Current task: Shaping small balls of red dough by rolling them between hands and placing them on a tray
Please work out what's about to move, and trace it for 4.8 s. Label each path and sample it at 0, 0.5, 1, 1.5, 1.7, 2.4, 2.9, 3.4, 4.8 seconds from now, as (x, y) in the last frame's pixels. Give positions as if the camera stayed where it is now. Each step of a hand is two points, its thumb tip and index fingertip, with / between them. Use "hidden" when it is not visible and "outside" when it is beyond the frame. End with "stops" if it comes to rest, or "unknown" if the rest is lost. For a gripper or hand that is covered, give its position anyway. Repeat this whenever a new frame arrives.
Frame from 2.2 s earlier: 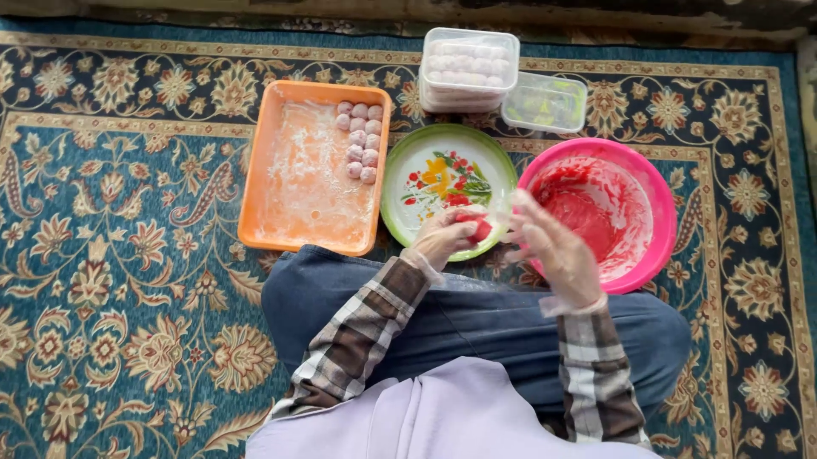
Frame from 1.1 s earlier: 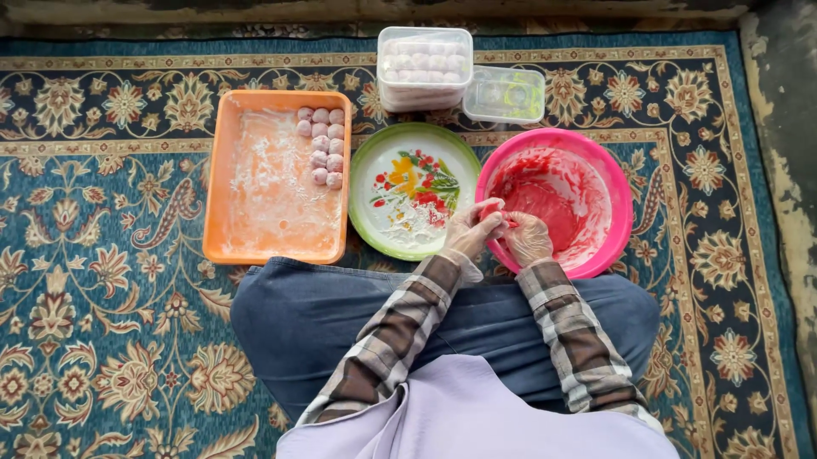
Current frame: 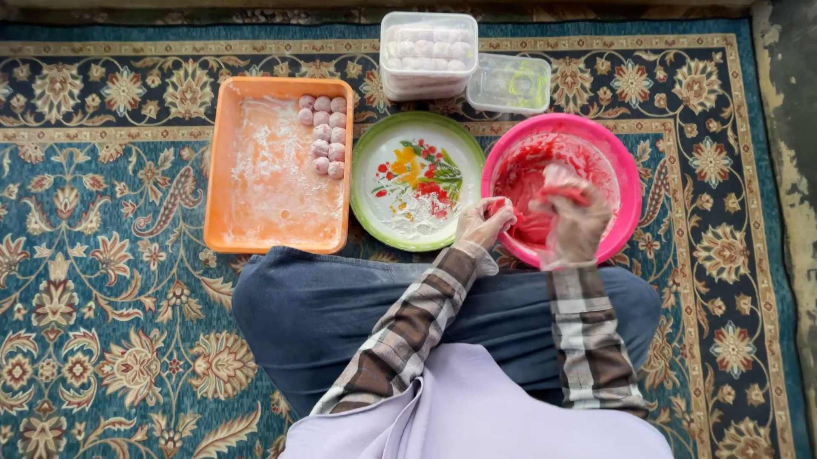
small piece of red dough: (498, 209) (427, 207) (407, 207) (403, 206) (407, 209) (426, 198) (407, 199) (414, 195) (446, 226)
left hand: (513, 211)/(507, 204) (433, 196)/(436, 193) (428, 217)/(421, 193) (416, 199)/(418, 190) (411, 195)/(416, 191) (411, 191)/(416, 184) (400, 184)/(417, 177) (422, 196)/(423, 178) (441, 223)/(442, 217)
right hand: (542, 194)/(555, 187) (450, 208)/(454, 179) (398, 231)/(396, 170) (407, 214)/(407, 183) (401, 211)/(400, 188) (445, 195)/(447, 187) (415, 211)/(414, 178) (410, 211)/(409, 190) (450, 227)/(450, 197)

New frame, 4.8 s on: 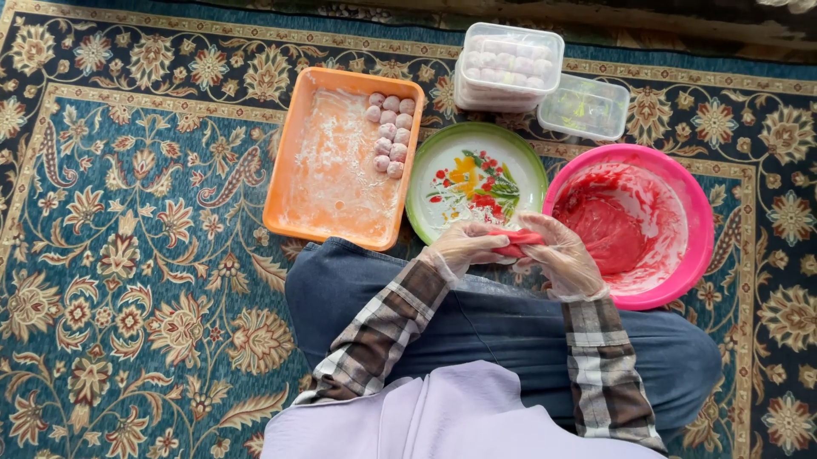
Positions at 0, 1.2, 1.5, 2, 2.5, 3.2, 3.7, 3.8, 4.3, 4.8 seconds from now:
small piece of red dough: (517, 242) (524, 238) (516, 248) (507, 250) (525, 251) (529, 261) (529, 261) (531, 262) (486, 216) (494, 213)
left hand: (514, 239)/(514, 232) (515, 246)/(517, 229) (516, 253)/(513, 232) (508, 256)/(506, 246) (515, 255)/(517, 235) (523, 267)/(524, 260) (518, 259)/(518, 248) (515, 256)/(516, 247) (496, 215)/(496, 210) (481, 201)/(500, 203)
right hand: (521, 245)/(523, 213) (532, 229)/(537, 197) (505, 258)/(509, 234) (507, 264)/(506, 250) (528, 258)/(527, 237) (519, 269)/(524, 254) (533, 264)/(541, 253) (537, 266)/(546, 256) (594, 242)/(609, 225) (561, 241)/(573, 220)

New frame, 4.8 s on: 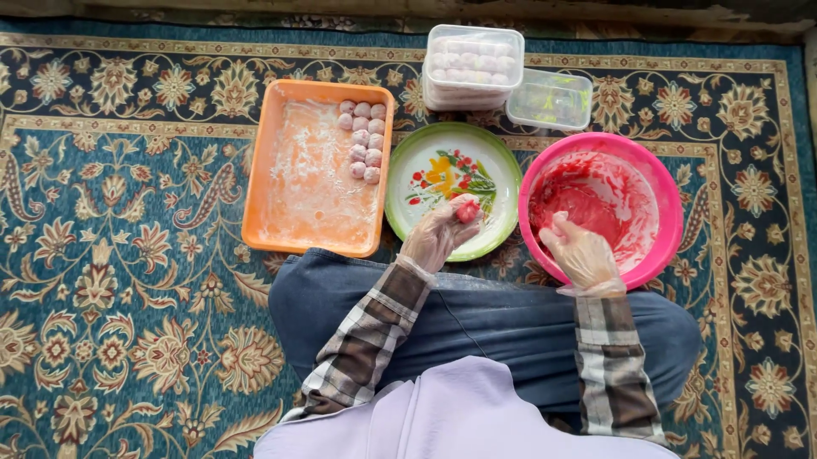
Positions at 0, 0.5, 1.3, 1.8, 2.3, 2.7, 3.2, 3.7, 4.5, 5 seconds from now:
small piece of red dough: (467, 210) (475, 216) (471, 225) (545, 230) (557, 238) (564, 233) hidden hidden (556, 223) (486, 202)
left hand: (453, 200)/(472, 200) (455, 202)/(476, 198) (480, 226)/(476, 215) (548, 237)/(556, 218) (555, 240)/(557, 234) (569, 234)/(564, 233) (571, 233)/(562, 232) (566, 236)/(561, 229) (561, 221)/(562, 213) (483, 201)/(491, 187)
right hand: (536, 232)/(546, 210) (471, 216)/(479, 200) (538, 233)/(552, 213) (554, 234)/(552, 225) (565, 228)/(569, 222) (582, 226)/(595, 218) (610, 212)/(627, 209) (654, 206)/(667, 201) (553, 233)/(554, 228) (590, 225)/(597, 207)

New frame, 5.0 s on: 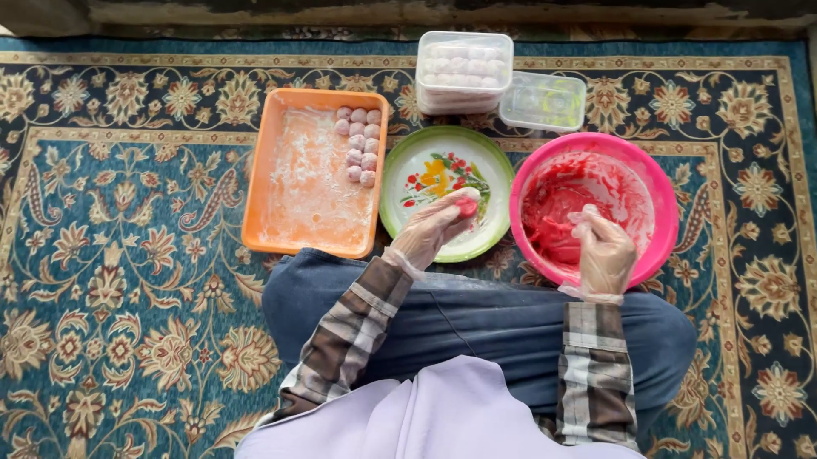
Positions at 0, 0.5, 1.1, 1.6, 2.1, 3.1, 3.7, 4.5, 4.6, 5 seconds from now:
small piece of red dough: (466, 207) (454, 217) (455, 215) (455, 216) (456, 218) (455, 219) (458, 217) (445, 213) stops
left hand: (462, 205)/(472, 191) (449, 216)/(457, 201) (449, 215)/(458, 201) (450, 216)/(458, 201) (451, 218)/(459, 202) (450, 220)/(458, 204) (454, 220)/(460, 202) (452, 221)/(449, 194) (449, 221)/(449, 196) (448, 215)/(454, 204)
right hand: (575, 229)/(581, 212) (573, 217)/(565, 195) (558, 232)/(563, 228) (577, 223)/(584, 227) (598, 214)/(594, 211) (537, 240)/(540, 238) (542, 224)/(537, 211) (479, 217)/(476, 182) (487, 214)/(485, 181) (449, 236)/(449, 217)

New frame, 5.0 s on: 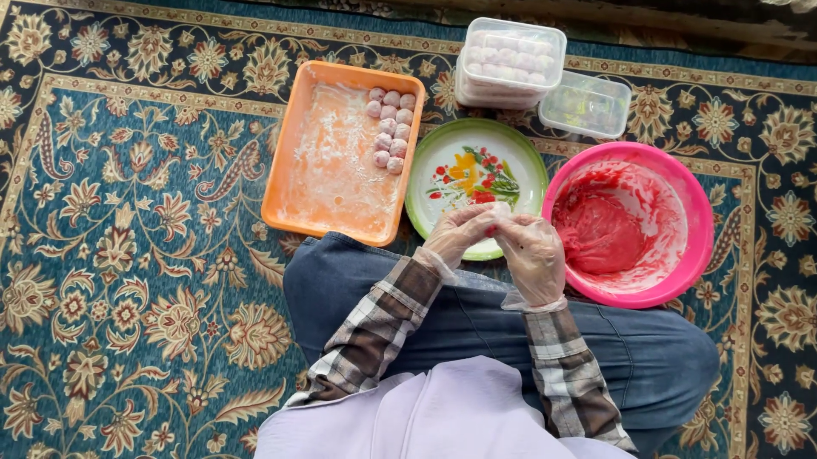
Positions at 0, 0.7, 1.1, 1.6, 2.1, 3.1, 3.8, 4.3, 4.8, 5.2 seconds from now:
small piece of red dough: (494, 214) (503, 222) (496, 219) (498, 224) (497, 231) (499, 212) (494, 226) (507, 227) (515, 225) (519, 219)
left hand: (497, 214)/(502, 202) (497, 218)/(498, 188) (504, 222)/(502, 206) (508, 223)/(501, 208) (502, 224)/(501, 225) (498, 216)/(501, 205) (510, 229)/(510, 215) (505, 226)/(503, 219) (498, 221)/(496, 214) (498, 220)/(495, 213)
right hand: (494, 235)/(497, 216) (490, 231)/(512, 206) (502, 234)/(537, 189) (488, 233)/(497, 210) (502, 230)/(509, 216) (503, 221)/(503, 200) (483, 241)/(485, 209) (513, 232)/(516, 223) (534, 231)/(543, 216) (538, 217)/(546, 206)

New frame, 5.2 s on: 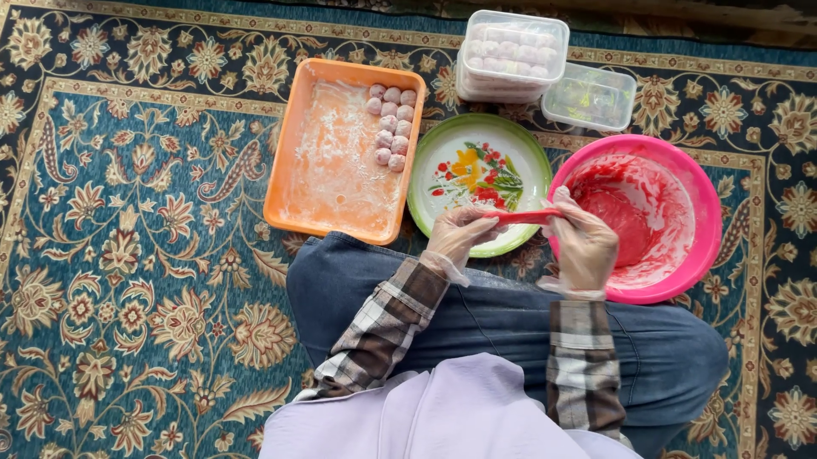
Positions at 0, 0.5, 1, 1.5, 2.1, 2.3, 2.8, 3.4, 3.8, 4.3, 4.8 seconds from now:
small piece of red dough: (521, 217) (487, 205) (498, 208) (492, 214) (508, 218) (510, 216) (497, 197) (494, 206) (487, 210) (507, 212) (511, 210)
left hand: (500, 218)/(497, 211) (500, 212)/(495, 197) (497, 211)/(497, 196) (503, 220)/(499, 205) (492, 214)/(489, 206) (488, 210)/(485, 205) (488, 203)/(483, 193) (494, 205)/(495, 190) (492, 212)/(491, 203) (487, 206)/(485, 201) (479, 201)/(479, 198)
right hand: (540, 215)/(548, 203) (497, 234)/(495, 200) (501, 219)/(520, 189) (489, 223)/(500, 205) (528, 220)/(541, 212) (534, 216)/(549, 206) (510, 210)/(511, 191) (489, 220)/(506, 185) (488, 219)/(495, 205) (522, 217)/(532, 208) (541, 214)/(553, 203)

